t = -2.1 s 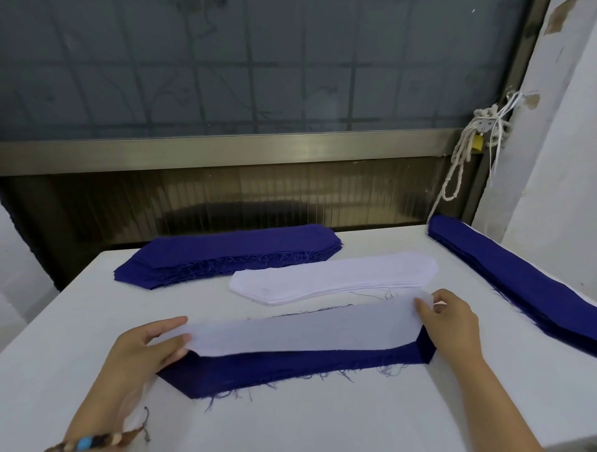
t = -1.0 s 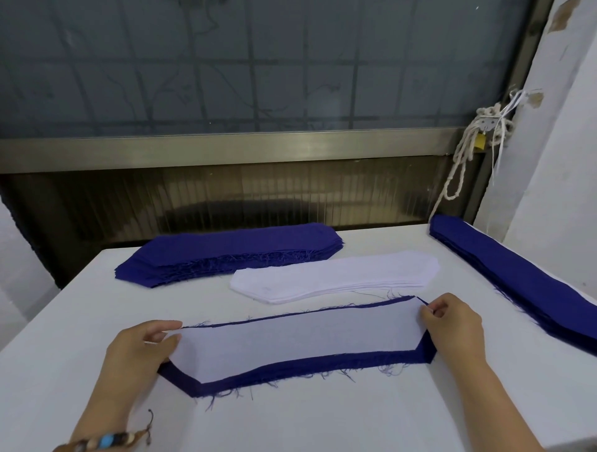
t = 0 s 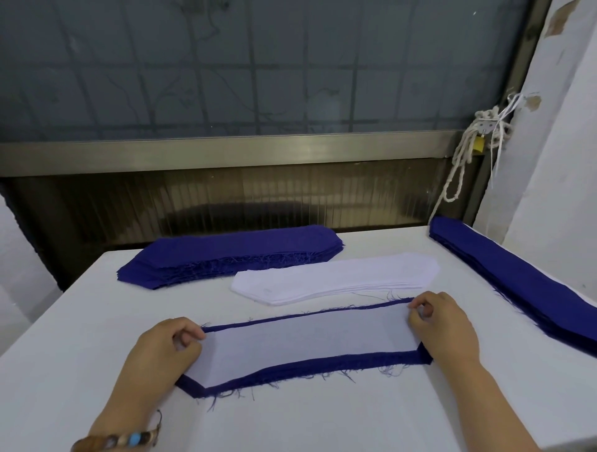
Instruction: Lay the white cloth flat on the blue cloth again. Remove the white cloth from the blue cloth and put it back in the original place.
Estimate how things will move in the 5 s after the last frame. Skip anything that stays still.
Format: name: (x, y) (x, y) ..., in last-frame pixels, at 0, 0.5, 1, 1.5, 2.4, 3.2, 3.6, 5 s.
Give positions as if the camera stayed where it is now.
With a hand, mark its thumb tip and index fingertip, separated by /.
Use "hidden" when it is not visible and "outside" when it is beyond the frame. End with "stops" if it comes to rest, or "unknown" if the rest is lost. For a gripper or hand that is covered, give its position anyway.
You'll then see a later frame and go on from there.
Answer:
left hand: (189, 352)/(204, 343) (221, 300)/(223, 303) (263, 272)/(254, 266) (258, 274)/(241, 267) (252, 263)/(252, 255) (253, 261)/(265, 263) (253, 263)/(266, 264) (247, 270)/(250, 258)
right hand: (418, 311)/(412, 310) (413, 293)/(409, 296) (361, 268)/(357, 267) (353, 272)/(356, 267) (355, 271)/(357, 266) (364, 266)/(367, 255) (387, 262)/(395, 254) (421, 252)/(427, 267)

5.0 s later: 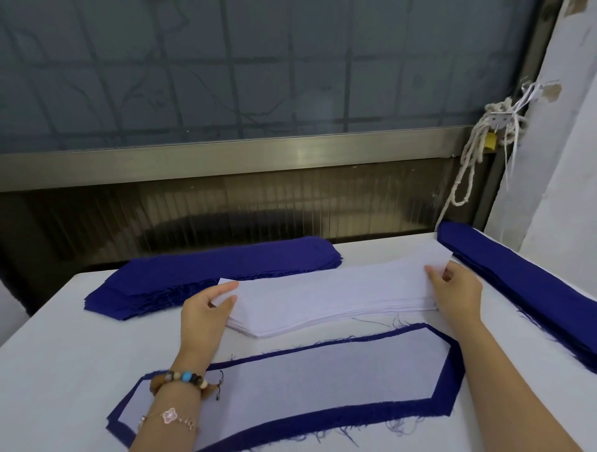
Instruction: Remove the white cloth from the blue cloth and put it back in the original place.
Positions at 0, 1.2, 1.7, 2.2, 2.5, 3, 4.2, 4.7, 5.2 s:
white cloth strip: (334, 289) (294, 352) (289, 371) (291, 375) (293, 375) (294, 373) (292, 382) stops
left hand: (231, 295)/(234, 281) (146, 369)/(158, 351) (139, 390)/(156, 378) (155, 393)/(157, 378) (152, 398)/(154, 381) (140, 389)/(149, 381) (171, 405)/(178, 390) (168, 344)/(179, 351) (162, 283)/(153, 268)
right hand: (429, 266)/(438, 284) (417, 327)/(438, 347) (413, 347)/(420, 349) (420, 332)/(439, 352) (423, 344)/(431, 344) (434, 335)/(437, 343) (395, 348)/(388, 349) (377, 315)/(365, 326) (285, 268)/(272, 259)

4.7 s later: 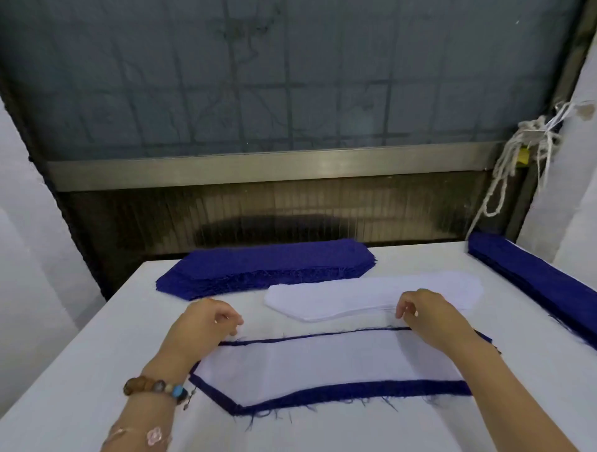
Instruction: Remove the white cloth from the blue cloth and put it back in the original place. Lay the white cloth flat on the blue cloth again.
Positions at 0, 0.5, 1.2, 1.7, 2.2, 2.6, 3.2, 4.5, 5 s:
left hand: (232, 319)/(242, 325) (221, 270)/(213, 258) (211, 264)/(200, 258) (210, 263)/(188, 261) (205, 265)/(201, 258) (199, 260)/(185, 246) (193, 251)/(183, 242) (180, 253)/(184, 247) (182, 256)/(182, 252)
right hand: (411, 309)/(400, 317) (326, 264)/(315, 256) (295, 258)/(302, 253) (296, 259)/(300, 247) (296, 259)/(300, 249) (296, 259)/(299, 248) (296, 259)/(300, 248) (346, 246)/(350, 248) (359, 248)/(365, 251)

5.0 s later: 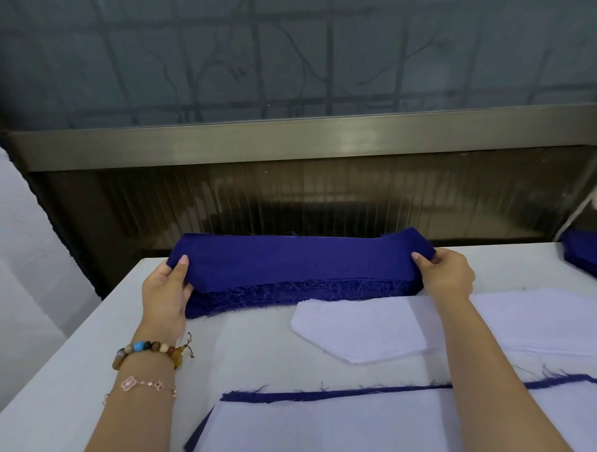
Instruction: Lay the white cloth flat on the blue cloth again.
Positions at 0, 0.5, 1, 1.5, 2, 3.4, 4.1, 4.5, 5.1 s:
blue cloth strip: (298, 259) (300, 261) (306, 261) (362, 325) (392, 391) (394, 409) stops
left hand: (183, 258)/(184, 251) (204, 262)/(202, 245) (205, 272)/(201, 257) (218, 337)/(212, 308) (240, 424)/(234, 382) outside/(248, 409) (221, 443)/(219, 408) (206, 450)/(212, 416) outside/(270, 435)
right hand: (416, 251)/(423, 255) (422, 245)/(423, 263) (430, 245)/(436, 260) (528, 317)/(553, 348) outside outside outside outside outside/(579, 409)

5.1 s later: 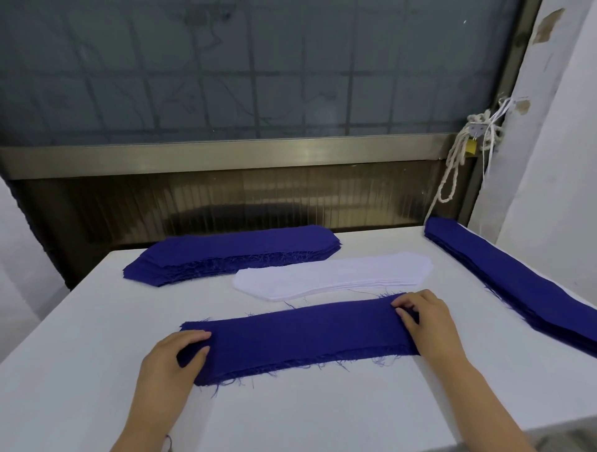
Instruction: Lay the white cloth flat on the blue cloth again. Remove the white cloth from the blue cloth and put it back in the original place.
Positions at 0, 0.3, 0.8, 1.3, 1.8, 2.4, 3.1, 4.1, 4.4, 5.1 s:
left hand: (203, 353)/(213, 337) (196, 351)/(213, 341) (202, 309)/(211, 316) (202, 239)/(211, 240) (169, 254)/(164, 247) (184, 253)/(157, 244) (176, 254)/(176, 247) (159, 234)/(166, 226) (155, 234)/(161, 226) (138, 237)/(138, 232)
right hand: (403, 311)/(393, 307) (412, 310)/(391, 309) (383, 287)/(379, 291) (294, 237)/(289, 239) (264, 239)/(260, 234) (257, 242)/(264, 231) (258, 242)/(262, 232) (260, 244)/(269, 216) (263, 243)/(262, 235) (323, 232)/(330, 232)

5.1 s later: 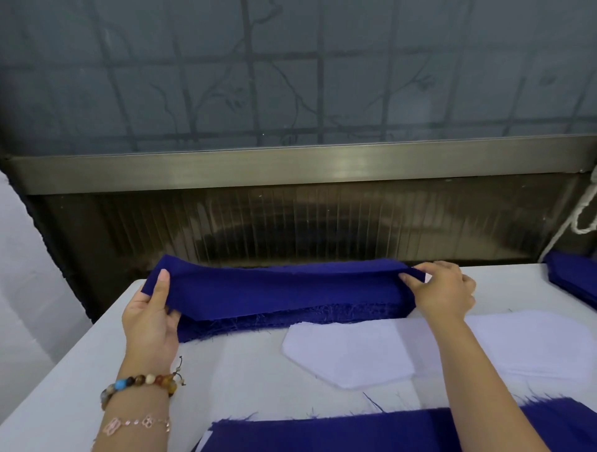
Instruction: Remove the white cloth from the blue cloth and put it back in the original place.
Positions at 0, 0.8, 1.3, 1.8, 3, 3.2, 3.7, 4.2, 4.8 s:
blue cloth strip: (287, 291) (304, 285) (315, 289) (352, 336) (387, 439) (389, 442) (389, 444) stops
left hand: (161, 275)/(163, 268) (180, 280)/(181, 265) (197, 281)/(190, 263) (215, 327)/(207, 306) (225, 451)/(221, 415) outside/(223, 426) outside/(215, 427) outside/(208, 432) outside/(209, 446)
right hand: (405, 272)/(414, 271) (426, 260)/(430, 266) (448, 270)/(449, 277) (513, 321)/(518, 331) (590, 406)/(594, 411) (594, 411)/outside (592, 410)/outside outside outside

